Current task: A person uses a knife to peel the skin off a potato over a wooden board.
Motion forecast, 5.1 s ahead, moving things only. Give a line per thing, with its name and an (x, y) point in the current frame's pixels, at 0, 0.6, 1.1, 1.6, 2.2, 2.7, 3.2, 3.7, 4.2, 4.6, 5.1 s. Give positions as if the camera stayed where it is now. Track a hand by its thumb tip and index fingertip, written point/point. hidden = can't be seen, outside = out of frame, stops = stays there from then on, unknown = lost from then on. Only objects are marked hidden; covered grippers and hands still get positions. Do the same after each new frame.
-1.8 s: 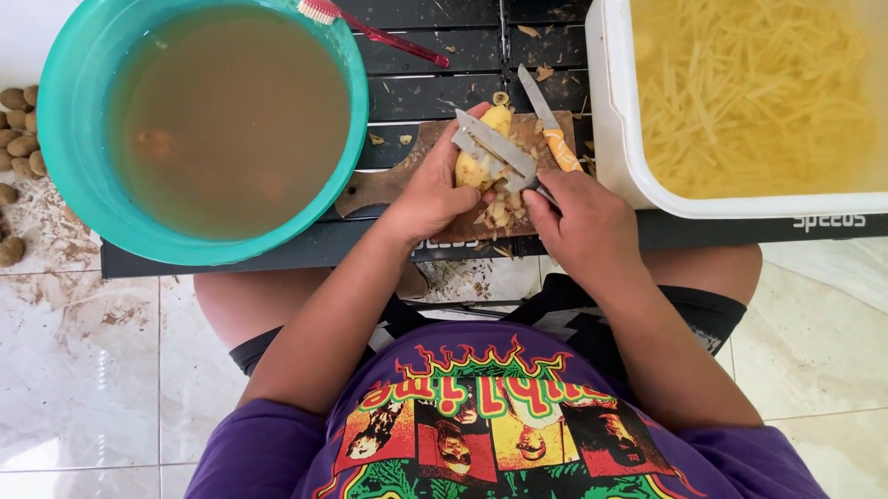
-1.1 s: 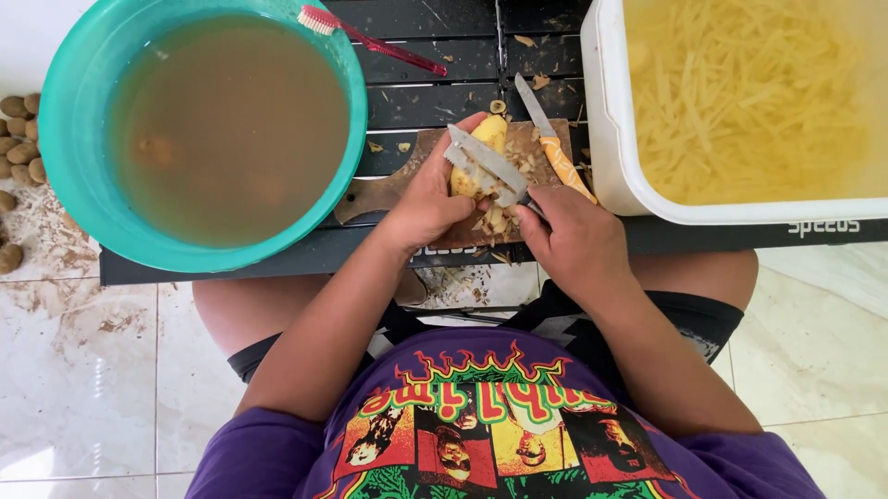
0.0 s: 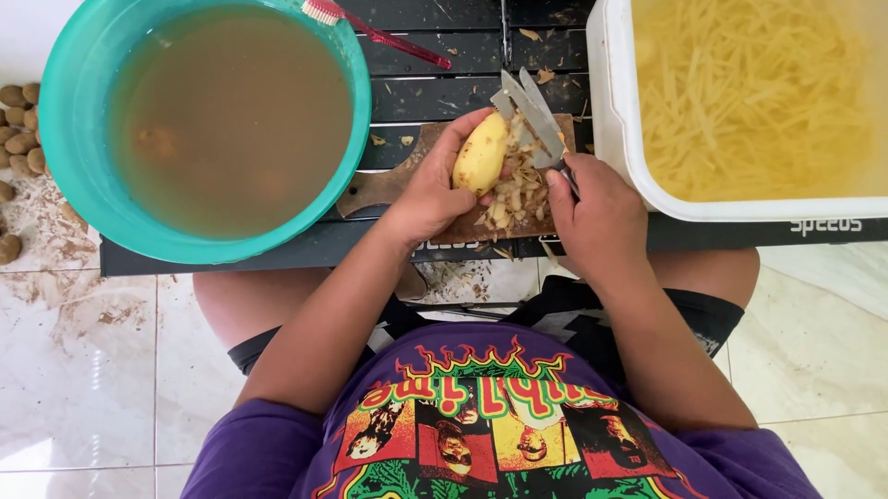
yellow potato: (480, 154) (479, 157) (475, 164) (476, 160) (468, 158) (507, 173) (456, 131) (452, 163) (451, 156) (460, 155) (464, 160)
black-handled peeler knife: (542, 136) (552, 139) (524, 156) (541, 143) (538, 140) (548, 134) (538, 146) (561, 141) (510, 185) (492, 201) (492, 198)
left hand: (476, 200)/(487, 113) (457, 201)/(487, 121) (456, 196)/(485, 124) (455, 200)/(484, 125) (451, 193)/(473, 121) (497, 205)/(518, 141) (454, 168)/(447, 98) (430, 159)/(466, 133) (433, 131)/(473, 139) (428, 138)/(457, 122) (434, 143)/(460, 124)
right hand: (550, 174)/(564, 164) (562, 177)/(573, 164) (535, 192)/(548, 175) (554, 182)/(566, 168) (556, 184)/(558, 172) (573, 189)/(569, 174) (562, 197)/(561, 182) (574, 202)/(574, 179) (536, 216)/(543, 195) (518, 225)/(521, 201) (515, 223)/(521, 201)

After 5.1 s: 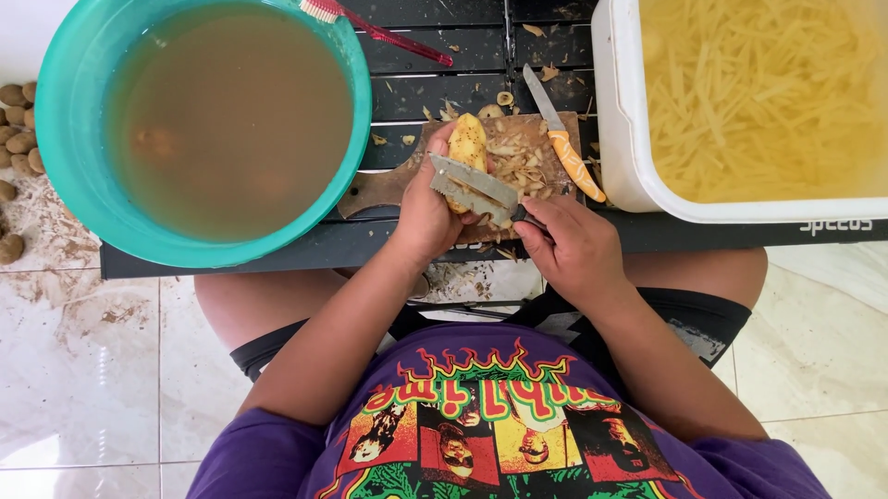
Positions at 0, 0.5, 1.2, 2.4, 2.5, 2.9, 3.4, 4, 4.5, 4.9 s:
yellow potato: (466, 159) (479, 179) (460, 165) (486, 195) (484, 188) (472, 181) (470, 179) (471, 173) (469, 172) (474, 167)
black-handled peeler knife: (494, 198) (494, 177) (490, 213) (521, 151) (536, 140) (554, 144) (559, 145) (548, 152) stops
left hand: (435, 142)/(461, 122) (454, 154)/(478, 133) (432, 145)/(463, 121) (469, 171)/(497, 149) (465, 170)/(493, 144) (451, 167)/(480, 136) (448, 164)/(477, 134) (455, 162)/(477, 125) (449, 181)/(471, 123) (454, 207)/(464, 118)
right hand: (518, 224)/(524, 201) (517, 210)/(526, 189) (515, 234)/(520, 210) (544, 191)/(551, 171) (557, 181)/(565, 164) (556, 191)/(577, 149) (566, 195)/(542, 174) (563, 194)/(569, 165) (569, 196)/(571, 175) (570, 199)/(573, 177)

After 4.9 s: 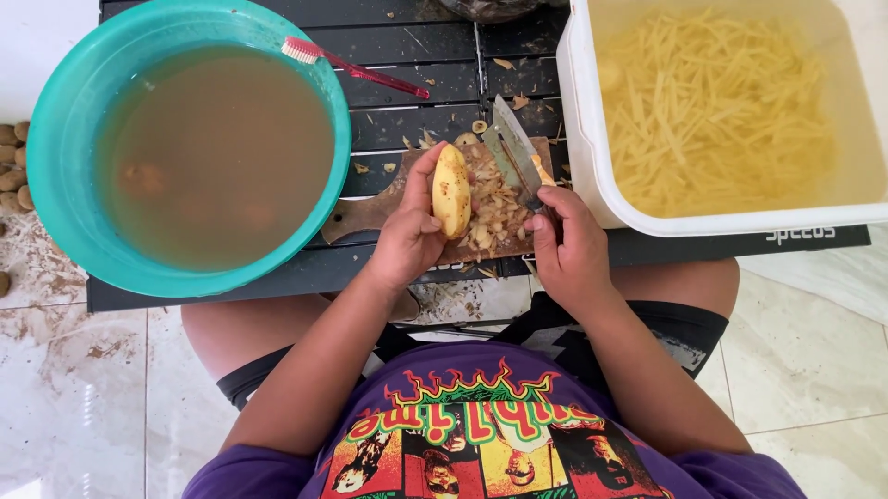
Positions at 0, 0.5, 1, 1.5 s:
left hand: (433, 230)/(439, 146) (441, 243)/(438, 145) (443, 246)/(440, 144) (461, 235)/(443, 143)

